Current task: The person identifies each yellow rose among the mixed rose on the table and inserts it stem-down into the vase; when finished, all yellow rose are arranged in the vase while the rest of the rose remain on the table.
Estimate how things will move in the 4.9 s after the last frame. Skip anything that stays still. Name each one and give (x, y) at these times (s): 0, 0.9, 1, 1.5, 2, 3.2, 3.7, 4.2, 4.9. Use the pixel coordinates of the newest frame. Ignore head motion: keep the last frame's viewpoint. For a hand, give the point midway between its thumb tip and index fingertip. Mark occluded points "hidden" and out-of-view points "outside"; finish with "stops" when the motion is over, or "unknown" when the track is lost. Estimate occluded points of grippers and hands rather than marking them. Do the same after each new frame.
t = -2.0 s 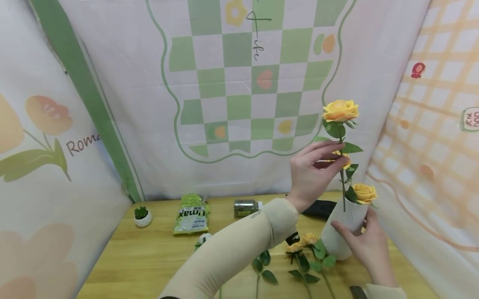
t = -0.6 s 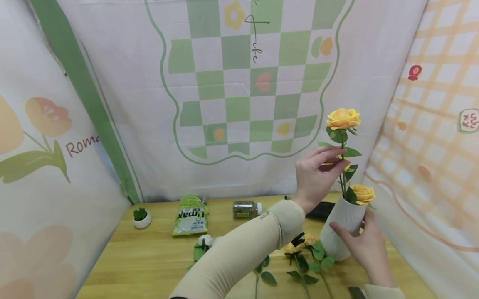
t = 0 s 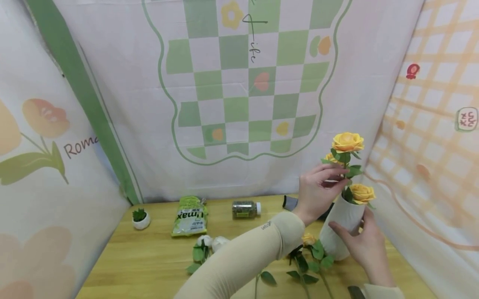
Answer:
yellow rose: (347, 161) (344, 172) stops
yellow rose: (300, 265) (300, 265) (300, 265) (300, 265) (300, 265) (299, 259) (299, 260) (298, 261) (296, 254)
left hand: (359, 176) (354, 189) (353, 190) (349, 192) (340, 210) (318, 277) (320, 282) (319, 286) (320, 277)

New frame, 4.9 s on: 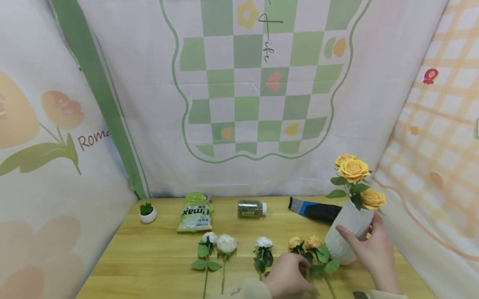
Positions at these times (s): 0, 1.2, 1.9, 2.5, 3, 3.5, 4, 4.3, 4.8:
yellow rose: (302, 257) (304, 227) (322, 189) (342, 163) (351, 151) (351, 143) (354, 151) (356, 154) (353, 166)
left hand: (325, 281) (321, 239) (339, 202) (361, 179) (372, 166) (371, 156) (374, 167) (375, 171) (373, 185)

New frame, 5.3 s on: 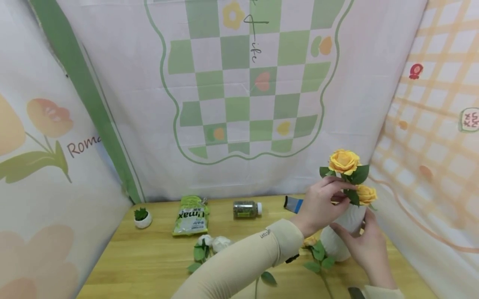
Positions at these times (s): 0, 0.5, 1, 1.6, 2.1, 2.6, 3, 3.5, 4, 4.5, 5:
yellow rose: (346, 172) (348, 182) (349, 183) (355, 184) stops
left hand: (362, 194) (363, 200) (357, 208) (338, 238) (337, 263) (340, 277) (344, 283) (348, 291) (350, 294) (345, 292) (338, 281)

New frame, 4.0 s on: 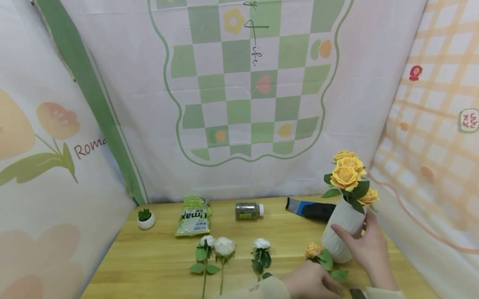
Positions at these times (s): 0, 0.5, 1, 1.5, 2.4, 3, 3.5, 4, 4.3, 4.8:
yellow rose: (324, 264) (320, 260) (313, 254) (305, 250) (309, 236) (315, 217) (324, 191) (331, 162) (332, 151) (336, 139)
left hand: (351, 295) (347, 293) (339, 282) (333, 272) (329, 258) (332, 240) (339, 214) (348, 188) (350, 177) (356, 164)

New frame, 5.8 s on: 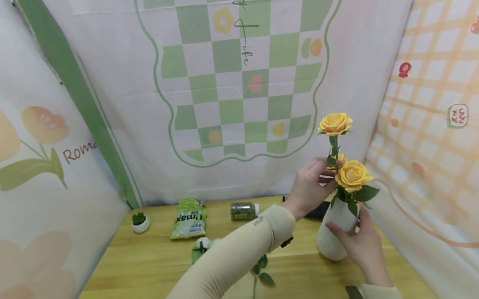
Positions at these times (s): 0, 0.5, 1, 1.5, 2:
yellow rose: (335, 146) (333, 153) (331, 165) (330, 170) (331, 171)
left hand: (348, 171) (348, 178) (347, 190) (345, 199) (349, 202)

